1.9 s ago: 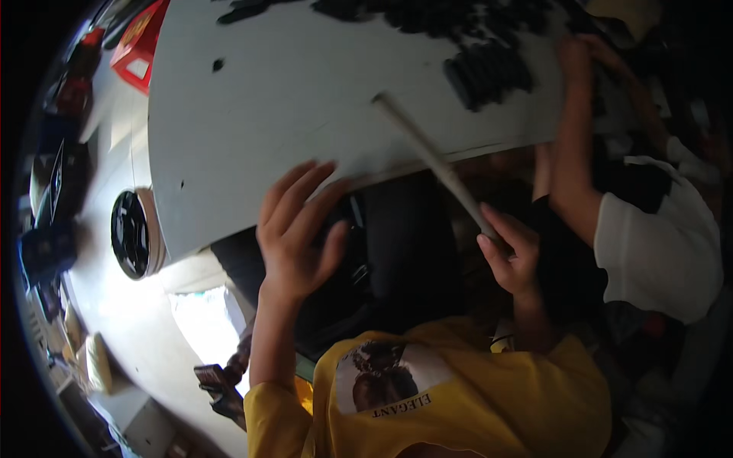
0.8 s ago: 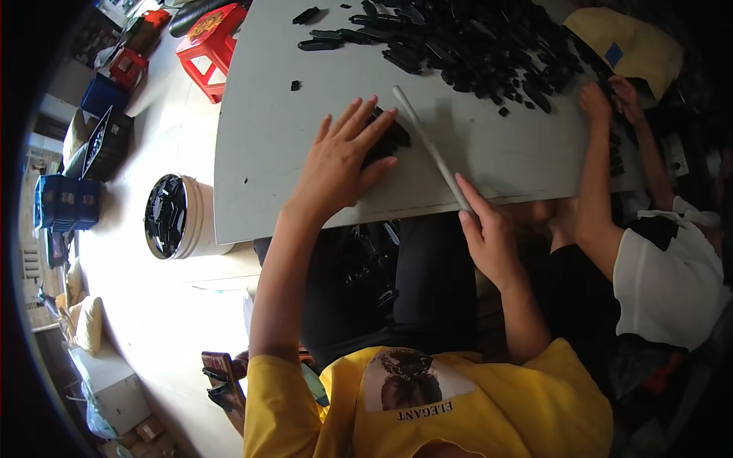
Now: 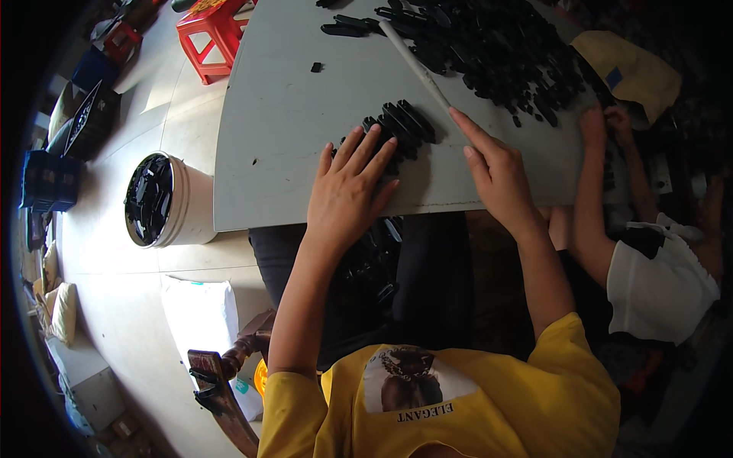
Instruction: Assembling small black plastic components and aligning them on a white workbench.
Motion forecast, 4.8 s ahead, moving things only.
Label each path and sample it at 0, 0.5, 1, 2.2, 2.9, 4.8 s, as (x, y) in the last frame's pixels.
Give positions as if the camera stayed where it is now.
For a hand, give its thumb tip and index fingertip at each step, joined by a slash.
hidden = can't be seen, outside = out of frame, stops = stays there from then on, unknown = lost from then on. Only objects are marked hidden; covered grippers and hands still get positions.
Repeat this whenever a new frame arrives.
white plastic rod: (444, 105) (424, 109) (416, 107) (374, 156) (453, 123) (411, 85)
right hand: (466, 147)/(453, 107) (455, 151)/(434, 113) (447, 154)/(428, 105) (425, 192)/(393, 158) (484, 177)/(477, 131) (418, 107)/(407, 101)

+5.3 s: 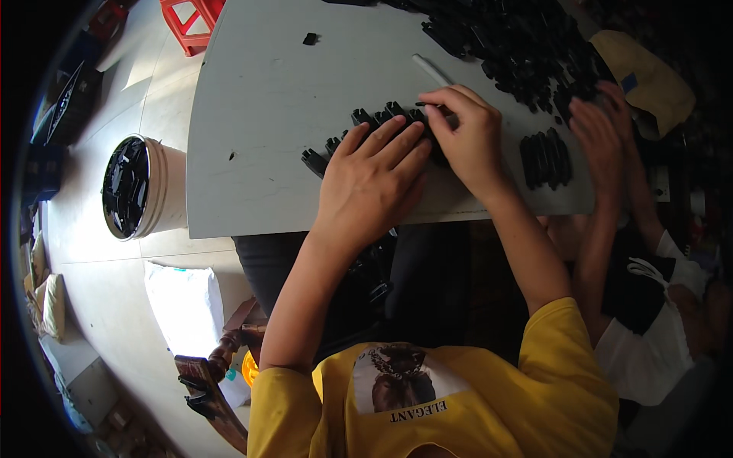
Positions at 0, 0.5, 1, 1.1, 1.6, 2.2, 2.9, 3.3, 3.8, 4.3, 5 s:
white plastic rod: (440, 77) (440, 77) (440, 77) (478, 130) (493, 140) (594, 198) (575, 204) (505, 153) (496, 155) stops
black oblong plastic housing: (435, 132) (435, 132) (435, 132) (435, 132) (435, 132) (410, 130) (500, 142) (466, 145) (466, 145) (454, 164) (464, 165)
small black plastic clip: hidden hidden hidden hidden hidden hidden hidden hidden (524, 104) (527, 130) (470, 149)
left hand: (419, 172)/(424, 142) (418, 174)/(424, 147) (415, 168)/(422, 142) (417, 169)/(425, 142) (412, 163)/(421, 137) (408, 161)/(414, 137) (482, 167)/(501, 150) (436, 183)/(457, 160) (429, 213)/(449, 195) (462, 177)/(470, 155) (452, 205)/(464, 188)
right hand: (430, 105)/(424, 97) (433, 117)/(425, 107) (463, 132)/(444, 105) (491, 147)/(478, 109) (490, 157)/(492, 103) (567, 201)/(577, 164) (534, 214)/(548, 181) (476, 184)/(479, 144) (527, 102)/(528, 99) (532, 133)/(532, 124) (473, 157)/(474, 147)

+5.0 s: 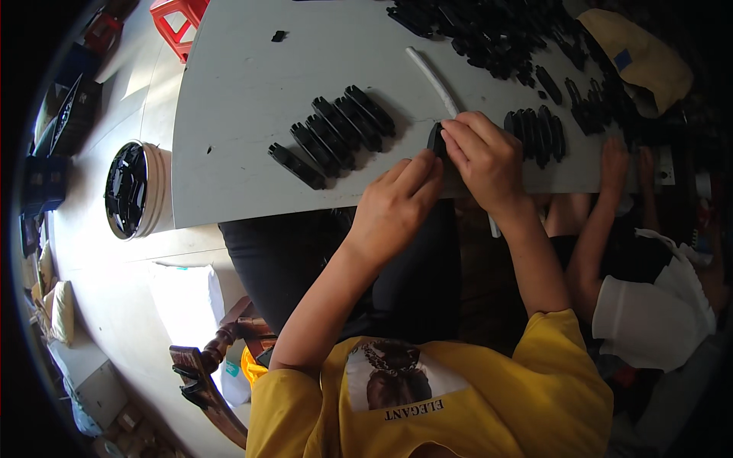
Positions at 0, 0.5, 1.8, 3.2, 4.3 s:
white plastic rod: (454, 113) (454, 113) (447, 169) (572, 207) (447, 116)
black oblong plastic housing: (436, 142) (439, 141) (421, 157) hidden hidden
row of black plastic housings: (531, 136) (531, 136) (531, 136) (528, 124) (395, 116)
left hand: (427, 184)/(437, 165) (431, 186)/(440, 169) (358, 141)/(343, 92) (537, 161)/(558, 140) (395, 165)/(405, 119)
right hand: (447, 134)/(445, 124) (455, 144)/(445, 128) (461, 200)/(458, 161) (553, 235)/(562, 212) (474, 156)/(463, 108)

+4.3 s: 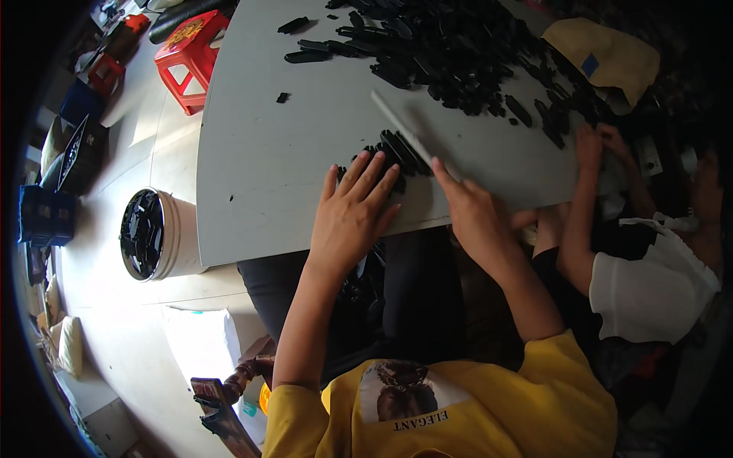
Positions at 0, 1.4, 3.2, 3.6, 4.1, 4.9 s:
white plastic rod: (427, 158) (405, 138) (447, 164) (447, 165) (423, 230) (437, 343)
row of black plastic housings: (386, 164) (386, 164) (386, 164) (387, 163) (362, 248) hidden
black oblong plastic housing: hidden (351, 183) (367, 228) (375, 235) (324, 280) hidden
left hand: (391, 205)/(395, 164) (372, 203)/(370, 194) (391, 264)/(341, 185) (397, 276)/(356, 198) (349, 304)/(324, 244) (352, 298)/(345, 269)
right hand: (457, 188)/(442, 148) (440, 199)/(414, 155) (474, 202)/(464, 169) (477, 200)/(464, 168) (469, 245)/(445, 225) (464, 353)/(464, 346)

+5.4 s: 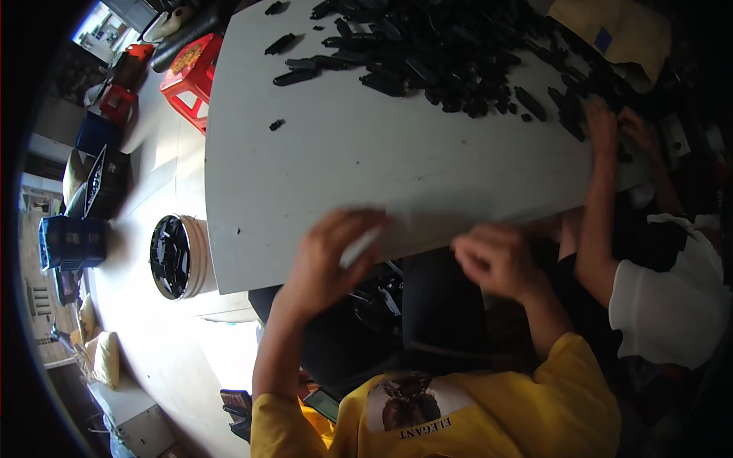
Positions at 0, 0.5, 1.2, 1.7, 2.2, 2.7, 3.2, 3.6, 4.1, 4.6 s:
handful of black plastic housings: hidden (365, 64) (349, 146) (345, 139) stops
black oblong plastic housing: hidden hidden hidden (350, 213) (353, 234) (368, 242) stops
small black plastic clip: hidden hidden (467, 116) (455, 169) (448, 184) (386, 233) (378, 241) (387, 232) stops
small black plastic clip: hidden hidden (400, 132) (400, 132) (400, 132) (400, 132) (400, 132) (400, 132) (419, 158) (377, 193)
left hand: (374, 246)/(384, 217) (387, 49)/(367, 29) (364, 143)/(368, 111) (325, 217)/(341, 201) (358, 249)/(360, 224) (367, 255)/(367, 232) (372, 258)/(372, 234) (363, 248)/(363, 224) (347, 203)/(351, 187) (349, 217)/(343, 203)
right hand: (459, 252)/(458, 249) (459, 186)/(459, 185) (468, 124)/(471, 114) (461, 162)/(459, 155) (450, 184)/(447, 179) (397, 225)/(394, 221) (384, 236)/(387, 235) (399, 177)/(398, 171) (424, 163)/(420, 152) (389, 189)/(385, 187)

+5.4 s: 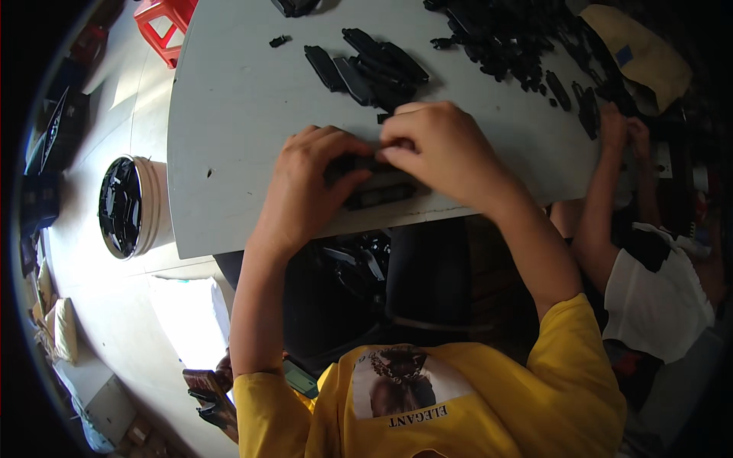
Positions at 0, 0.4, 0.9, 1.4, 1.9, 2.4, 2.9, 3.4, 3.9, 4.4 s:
black oblong plastic housing: (392, 97) (396, 100) (349, 105) (364, 130) (365, 137) (391, 140) stops
black oblong plastic housing: hidden hidden hidden (390, 72) (390, 72) (396, 69) (377, 87) (375, 108) (379, 111) (367, 115)
small black plastic clip: (380, 153) (410, 166) stops
small black plastic clip: (442, 44) (446, 56) (397, 103) (390, 124) (387, 133) (418, 149) (418, 149) (418, 149) (418, 149) hidden
small black plastic clip: hidden hidden hidden hidden hidden (488, 62) (474, 67) (388, 99) (391, 101) hidden
left hand: (357, 173)/(360, 153) (373, 98)/(385, 81) (330, 125)/(317, 103) (354, 141)/(358, 118) (352, 146)/(360, 126) (383, 82)/(386, 61) (378, 102)/(378, 71) (367, 118)/(374, 98) (369, 123)/(374, 102) (357, 127)/(368, 103)
right hand: (387, 142)/(391, 137) (447, 61)/(447, 47) (402, 107)/(397, 96) (397, 124)/(396, 117) (393, 123)/(393, 120) (476, 69)/(482, 67) (473, 67)/(475, 62) (400, 99)/(397, 92) (404, 102)/(401, 94) (394, 104)/(391, 102)

